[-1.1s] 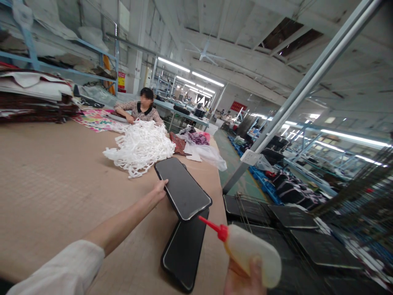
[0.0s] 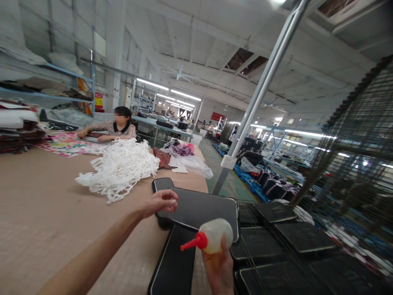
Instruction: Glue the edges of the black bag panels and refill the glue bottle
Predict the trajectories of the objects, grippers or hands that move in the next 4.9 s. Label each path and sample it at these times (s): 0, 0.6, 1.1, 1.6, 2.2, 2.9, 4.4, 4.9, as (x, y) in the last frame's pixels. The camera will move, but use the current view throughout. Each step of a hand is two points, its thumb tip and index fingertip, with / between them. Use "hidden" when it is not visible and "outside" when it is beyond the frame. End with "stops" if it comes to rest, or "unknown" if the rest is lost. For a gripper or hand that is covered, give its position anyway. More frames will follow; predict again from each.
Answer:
black bag panel: (196, 211) (179, 213) (158, 222) (155, 226) (153, 230) (151, 230) (147, 238) (148, 243)
translucent glue squeeze bottle: (216, 235) (204, 238) (254, 227) (245, 223) (243, 232) (245, 239) (252, 257) (244, 252)
red nozzle cap: (198, 241) (185, 256) (223, 226) (215, 229) (211, 242) (210, 248) (216, 237) (211, 233)
left hand: (177, 205)/(177, 202) (189, 196)/(193, 194) (168, 202)/(177, 204) (165, 204)/(172, 209) (162, 206)/(171, 210) (160, 206)/(170, 209) (163, 213)/(168, 214) (166, 213)/(170, 215)
right hand: (226, 234)/(216, 228) (214, 238)/(203, 231) (258, 225)/(260, 218) (246, 223)/(249, 211) (245, 234)/(244, 219) (245, 242)/(244, 225) (245, 259)/(263, 257) (239, 249)/(253, 257)

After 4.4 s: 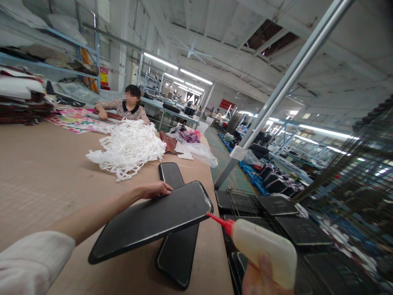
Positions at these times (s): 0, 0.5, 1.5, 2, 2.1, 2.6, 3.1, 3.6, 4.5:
black bag panel: (157, 219) (158, 223) (161, 226) (165, 227) (165, 226) (170, 223) (171, 220) (171, 216) (176, 225)
translucent glue squeeze bottle: (264, 250) (258, 245) (246, 243) (243, 244) (244, 245) (240, 246) (237, 249) (231, 253) (247, 215)
red nozzle cap: (226, 225) (222, 222) (212, 228) (209, 231) (208, 231) (205, 235) (201, 239) (194, 247) (221, 204)
left hand: (173, 197)/(177, 198) (175, 198)/(179, 199) (179, 196)/(180, 200) (181, 195)/(180, 199) (181, 195)/(181, 198) (183, 193)/(182, 196) (183, 191)/(182, 193) (181, 188)/(179, 190) (178, 197)/(189, 196)
right hand: (258, 252)/(275, 250) (253, 242)/(266, 250) (246, 244)/(254, 245) (240, 244)/(249, 245) (241, 246)/(248, 246) (237, 248)/(242, 247) (234, 251)/(239, 246) (226, 257)/(235, 247) (251, 216)/(256, 211)

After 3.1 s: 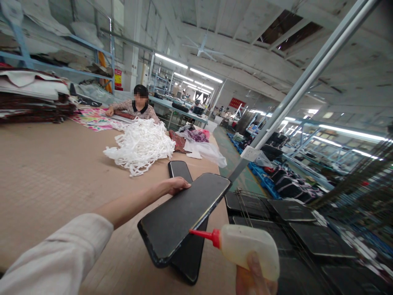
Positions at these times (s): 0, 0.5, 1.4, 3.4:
black bag panel: (182, 216) (182, 212) (188, 220) (210, 217)
translucent glue squeeze bottle: (249, 250) (243, 253) (260, 217) (247, 228)
red nozzle cap: (212, 237) (205, 243) (233, 204) (221, 217)
left hand: (194, 188)/(192, 191) (192, 186)/(190, 188) (190, 194)/(200, 193) (214, 199)/(228, 198)
right hand: (247, 251)/(251, 247) (238, 256)/(247, 248) (265, 218)/(270, 213) (261, 223)/(269, 220)

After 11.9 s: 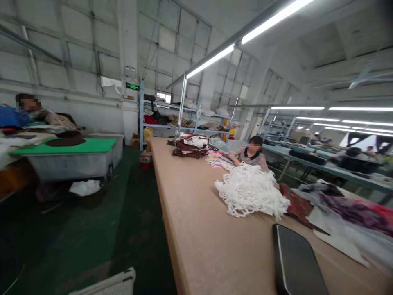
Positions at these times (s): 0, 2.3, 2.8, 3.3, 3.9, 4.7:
translucent glue squeeze bottle: hidden (195, 179) (196, 180) (203, 184) (198, 182) (197, 188)
red nozzle cap: hidden (203, 174) (204, 175) (213, 185) (212, 179) (209, 191)

